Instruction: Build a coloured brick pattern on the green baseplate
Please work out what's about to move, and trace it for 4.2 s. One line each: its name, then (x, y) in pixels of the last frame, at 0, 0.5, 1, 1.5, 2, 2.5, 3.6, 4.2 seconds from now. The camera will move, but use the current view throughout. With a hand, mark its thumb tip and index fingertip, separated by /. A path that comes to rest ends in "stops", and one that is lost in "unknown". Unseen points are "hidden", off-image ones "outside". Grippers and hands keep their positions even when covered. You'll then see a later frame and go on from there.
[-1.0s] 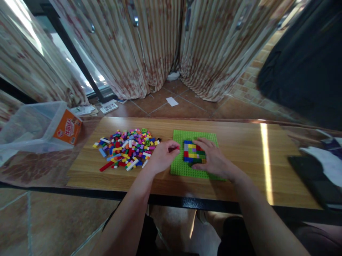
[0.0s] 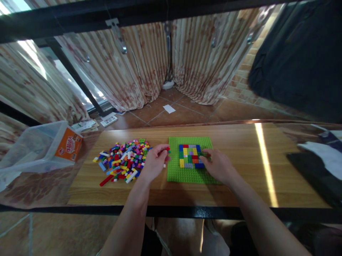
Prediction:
long red brick: (167, 149) (178, 155) (173, 155) (173, 154) (170, 152) (173, 149) (177, 156) (183, 154)
left hand: (168, 152)/(171, 148) (180, 157)/(181, 150) (173, 158)/(174, 151) (173, 157)/(174, 151) (168, 152)/(171, 146) (174, 153)/(176, 148) (174, 157)/(179, 152) (183, 160)/(185, 151)
right hand: (201, 156)/(201, 153) (198, 148)/(193, 149) (204, 153)/(196, 144) (205, 153)/(198, 144) (205, 157)/(201, 146) (204, 151)/(201, 144) (201, 148)/(197, 145) (181, 158)/(179, 153)

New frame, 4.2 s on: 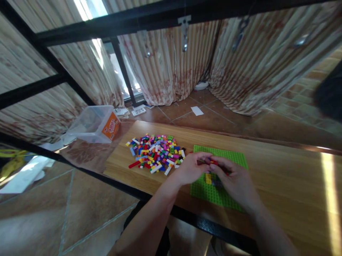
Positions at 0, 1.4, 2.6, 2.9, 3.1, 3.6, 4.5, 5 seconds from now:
long red brick: (212, 162) (190, 154) stops
left hand: (212, 168)/(216, 159) (161, 156)/(169, 150) (187, 156)/(192, 146) (201, 165)/(201, 146) (204, 166)/(203, 146) (207, 167)/(206, 146) stops
right hand: (212, 165)/(209, 160) (168, 172)/(164, 172) (214, 159)/(210, 159) (216, 158)/(212, 158) (215, 158)/(211, 158) (215, 158)/(211, 158) (217, 159)/(214, 154) (227, 159)/(222, 153)

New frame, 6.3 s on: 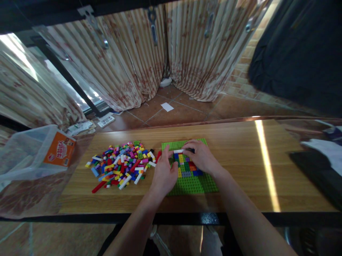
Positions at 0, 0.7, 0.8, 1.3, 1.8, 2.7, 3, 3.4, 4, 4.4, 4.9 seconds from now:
long white brick: (178, 151) (193, 149) (192, 149) (190, 150) (190, 151) (195, 151) (193, 151) (194, 151) (195, 152) stops
left hand: (175, 162)/(170, 145) (184, 160)/(184, 149) (186, 160)/(184, 150) (186, 160)/(184, 151) (186, 161)/(184, 151) (187, 163)/(185, 151) (188, 163)/(186, 151) (190, 164)/(191, 153) (190, 164)/(191, 153) unknown
right hand: (183, 151)/(181, 152) (198, 149)/(195, 150) (198, 149)/(194, 150) (196, 150)/(193, 151) (195, 150)/(193, 152) (198, 155)/(198, 156) (195, 156)/(197, 160) (196, 154)/(194, 143) (195, 158)/(192, 149) stops

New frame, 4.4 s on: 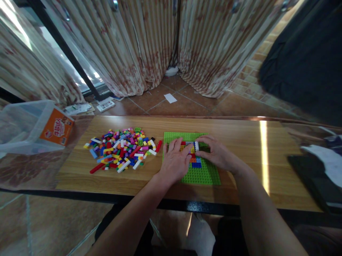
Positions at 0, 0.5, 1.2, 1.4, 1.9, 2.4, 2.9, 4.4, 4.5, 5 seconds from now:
long white brick: (197, 146) (197, 146) (197, 147) (197, 147) (200, 149) (199, 160) (199, 160) (193, 150) (195, 147) (201, 147)
right hand: (196, 152)/(194, 144) (196, 152)/(192, 143) (199, 154)/(194, 142) (198, 153)/(194, 142) (202, 155)/(197, 145) (202, 166)/(194, 155) (201, 166)/(192, 154) (197, 152)/(196, 152) (200, 149)/(199, 150) (202, 151)/(202, 151)

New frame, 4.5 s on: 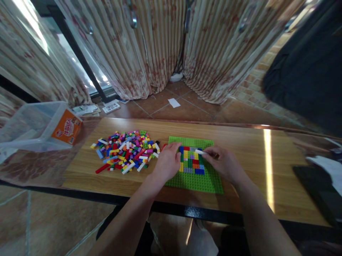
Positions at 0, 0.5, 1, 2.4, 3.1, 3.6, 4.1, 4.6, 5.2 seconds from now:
long white brick: (199, 152) (205, 152) (206, 155) (203, 154) stops
right hand: (204, 155)/(203, 155) (206, 157)/(206, 156) (206, 152)/(203, 150) (204, 152)/(199, 150) stops

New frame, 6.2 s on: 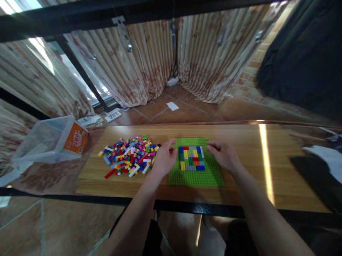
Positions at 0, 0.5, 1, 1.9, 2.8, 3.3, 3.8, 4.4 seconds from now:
short white brick: (160, 150) (160, 150) (160, 150) (157, 146) (182, 146) (180, 147) (179, 147) (181, 151)
small yellow brick: hidden hidden hidden hidden hidden (188, 148) (207, 146) (205, 159)
left hand: (175, 150)/(176, 140) (142, 154)/(144, 154) (154, 153)/(161, 149) (155, 147)/(158, 148) (186, 150)/(185, 148) (182, 151)/(181, 147) (180, 153)/(183, 147) (181, 155)/(185, 152)
right hand: (208, 147)/(204, 145) (204, 147)/(202, 146) (201, 148)/(200, 147) (213, 143)/(210, 142) (184, 151)/(183, 152) (188, 149)/(186, 148) (205, 147)/(204, 147) (204, 158)/(204, 159)

